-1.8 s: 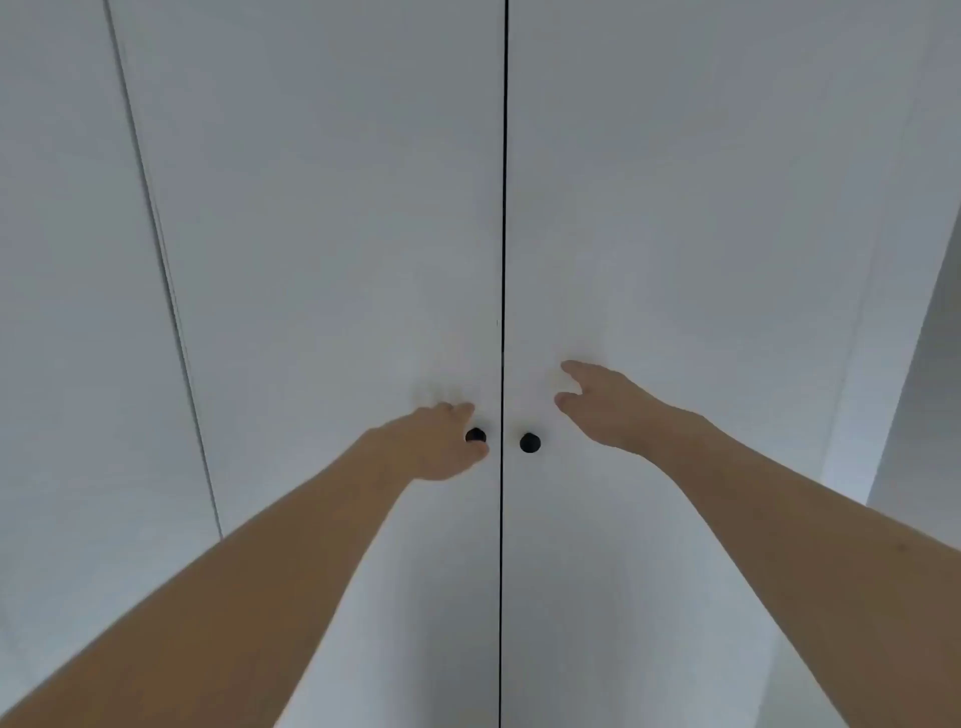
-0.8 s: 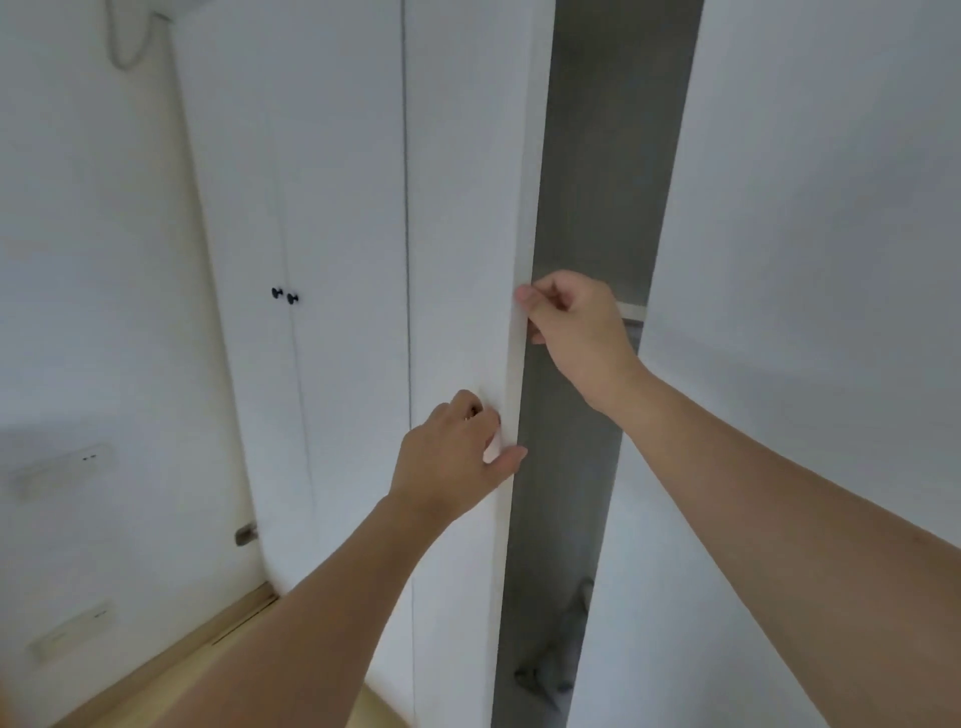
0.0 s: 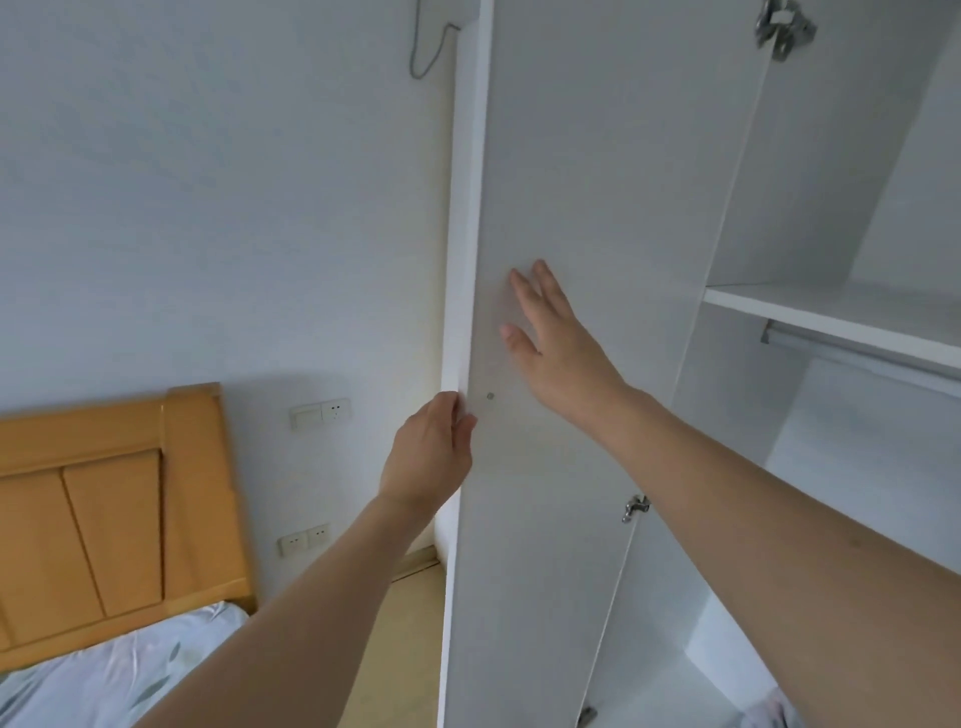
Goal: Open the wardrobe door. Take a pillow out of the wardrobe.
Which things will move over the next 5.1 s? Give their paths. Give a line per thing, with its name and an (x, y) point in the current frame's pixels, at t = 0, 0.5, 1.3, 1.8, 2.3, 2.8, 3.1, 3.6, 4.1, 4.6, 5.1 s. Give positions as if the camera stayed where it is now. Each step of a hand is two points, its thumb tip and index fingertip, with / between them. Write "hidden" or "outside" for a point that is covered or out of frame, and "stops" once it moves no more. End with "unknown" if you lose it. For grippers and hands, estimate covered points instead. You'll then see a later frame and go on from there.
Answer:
white wardrobe door with black knob: (578, 315) (565, 365) (684, 323) stops
left hand: (463, 411)/(455, 422) (495, 396)/(470, 355) outside outside outside unknown
right hand: (507, 321)/(515, 267) (600, 321)/(604, 270) outside outside outside unknown

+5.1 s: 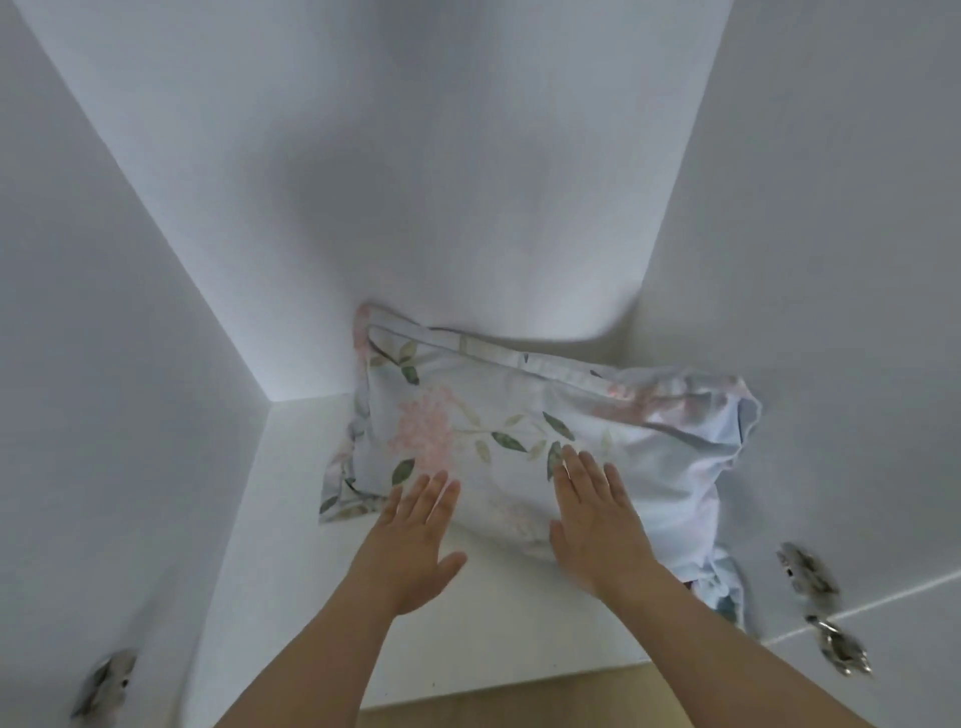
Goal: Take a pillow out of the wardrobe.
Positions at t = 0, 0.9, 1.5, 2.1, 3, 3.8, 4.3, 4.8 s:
floral pillow: (533, 450) (544, 431) (537, 433) (532, 493) hidden hidden hidden hidden
left hand: (466, 547)/(456, 471) (472, 493)/(488, 438) (474, 473)/(488, 451) (463, 507)/(462, 482) unknown
right hand: (550, 527)/(559, 464) (532, 517)/(559, 463) (562, 529)/(555, 513) (564, 505)/(563, 501) unknown

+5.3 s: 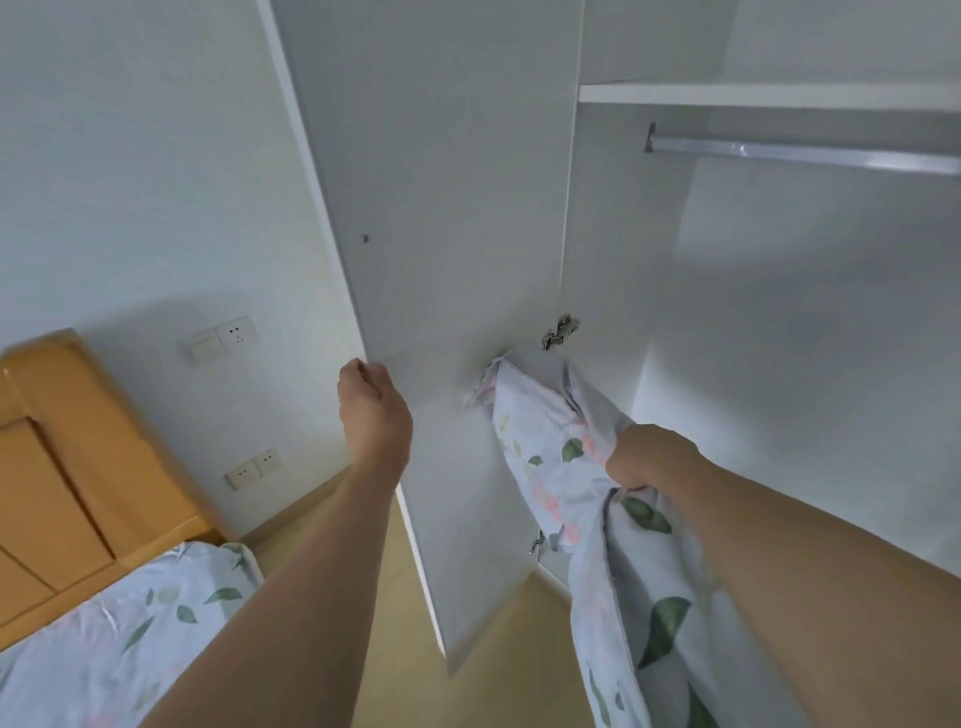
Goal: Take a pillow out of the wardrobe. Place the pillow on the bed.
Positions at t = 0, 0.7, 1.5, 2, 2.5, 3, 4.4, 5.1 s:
white wardrobe door with black knob: (458, 263) (620, 289) (695, 217) (710, 192) (688, 201) stops
floral pillow: (623, 555) (757, 615) (894, 617) (893, 630) (826, 691) outside outside (744, 681)
left hand: (372, 368)/(379, 378) (701, 415)/(633, 353) (853, 349)/(733, 282) (838, 350)/(736, 291) (896, 407)/(802, 339) outside (927, 643)/(927, 644) (852, 392)/(950, 391)
right hand: (631, 466)/(627, 460) (796, 519)/(799, 493) (933, 517)/outside (951, 563)/outside (926, 659)/(942, 684) outside outside (789, 658)/(839, 697)

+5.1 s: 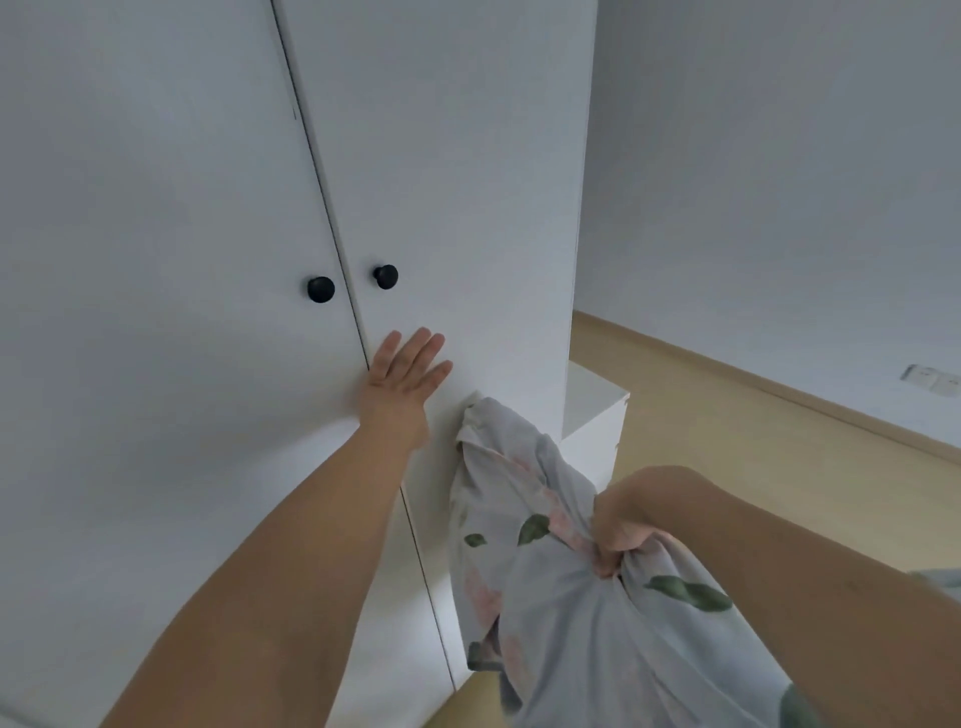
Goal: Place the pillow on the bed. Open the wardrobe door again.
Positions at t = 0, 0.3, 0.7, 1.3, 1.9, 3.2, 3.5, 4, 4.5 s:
floral pillow: (601, 608) (612, 609) (628, 561) (493, 604) hidden hidden hidden hidden hidden
left hand: (411, 401)/(440, 358) (464, 443)/(470, 377) (520, 510)/(527, 434) (316, 624)/(309, 638) unknown
right hand: (595, 564)/(602, 543) (593, 553)/(602, 531) (603, 506)/(614, 496) (444, 561)/(432, 546) unknown

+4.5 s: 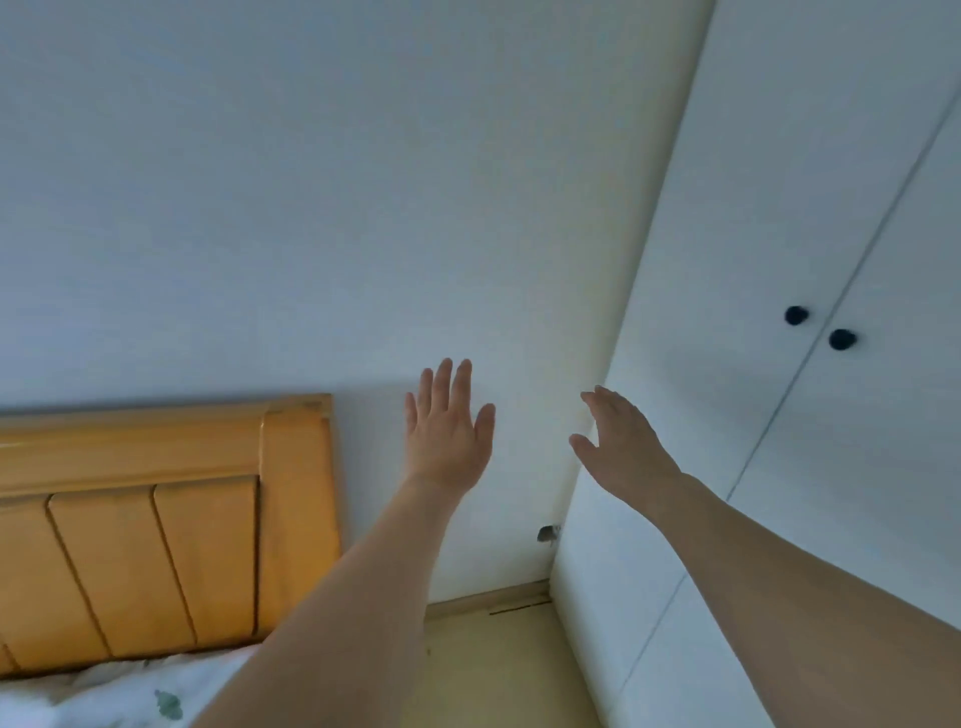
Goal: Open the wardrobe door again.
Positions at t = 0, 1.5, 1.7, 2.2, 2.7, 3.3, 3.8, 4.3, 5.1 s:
white wardrobe door with black knob: (736, 300) (771, 189) (753, 197) (699, 201) (622, 230) (563, 204) (556, 214) (575, 218) (575, 218)
white wardrobe door with black knob: (878, 488) (878, 488) (878, 488) (878, 488) (878, 488) (878, 488) (878, 488) (878, 488) outside
left hand: (486, 400)/(461, 359) (810, 313)/(771, 313) (789, 311)/(749, 301) (683, 321)/(668, 274) (577, 295)/(579, 249) (482, 256)/(477, 232) (471, 249)/(465, 229) (672, 262)/(662, 240) (827, 301)/(827, 323)
right hand: (577, 428)/(588, 385) (898, 147)/(921, 117) (866, 142)/(847, 139) (740, 135)/(737, 144) (612, 134)/(631, 99) (531, 201)/(533, 162) (531, 201)/(531, 170) (757, 153)/(767, 105) (897, 170)/(926, 166)

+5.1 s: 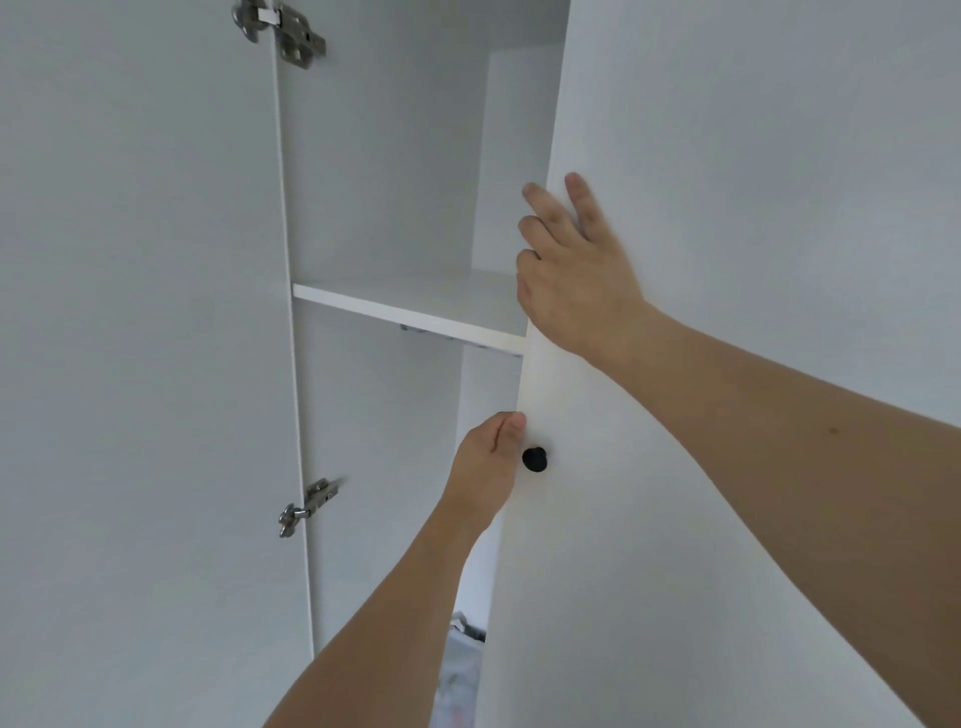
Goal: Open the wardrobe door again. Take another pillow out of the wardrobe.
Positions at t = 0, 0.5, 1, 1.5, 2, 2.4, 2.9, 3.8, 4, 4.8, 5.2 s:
white wardrobe door with black knob: (736, 315) (761, 349) (786, 365) (705, 463) (534, 508) (514, 651) hidden hidden hidden hidden hidden
left hand: (515, 413)/(528, 445) (505, 425)/(517, 464) (499, 438)/(505, 479) (498, 447)/(508, 477) (480, 477)/(475, 506) outside/(474, 710) unknown
right hand: (530, 265)/(548, 258) (519, 271)/(540, 259) (511, 276)/(534, 265) (513, 274)/(534, 271) (500, 281)/(519, 293) (537, 336)/(580, 336) unknown

